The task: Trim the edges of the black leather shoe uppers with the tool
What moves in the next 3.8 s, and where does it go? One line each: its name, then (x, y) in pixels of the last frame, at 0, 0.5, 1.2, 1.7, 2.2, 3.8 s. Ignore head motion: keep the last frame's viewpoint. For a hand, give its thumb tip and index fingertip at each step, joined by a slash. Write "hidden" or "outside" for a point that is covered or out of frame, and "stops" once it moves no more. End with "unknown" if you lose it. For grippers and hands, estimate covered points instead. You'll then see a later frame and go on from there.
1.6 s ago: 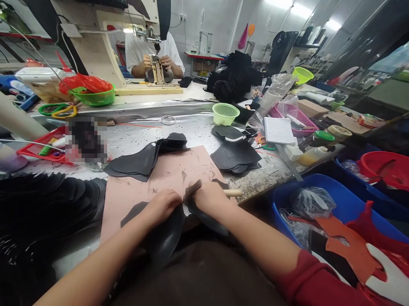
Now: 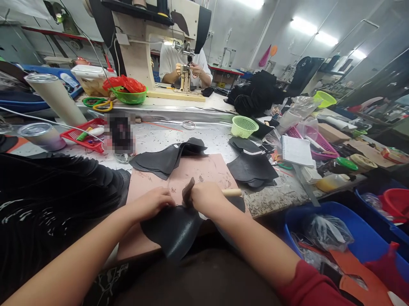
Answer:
hammer with wooden handle: (204, 194) (193, 193) (177, 193) (198, 177) (244, 195) (281, 223)
black leather shoe upper: (179, 226) (176, 228) (176, 228) (204, 217) (172, 136) (172, 155)
left hand: (167, 202)/(173, 209) (160, 202)/(166, 208) (146, 215)/(156, 213) (209, 225)/(211, 219) (182, 114)/(182, 118) (198, 235)/(200, 202)
right hand: (193, 199)/(190, 200) (183, 200)/(180, 201) (168, 195)/(166, 194) (196, 184)/(192, 187) (237, 195)/(232, 195) (268, 220)/(265, 217)

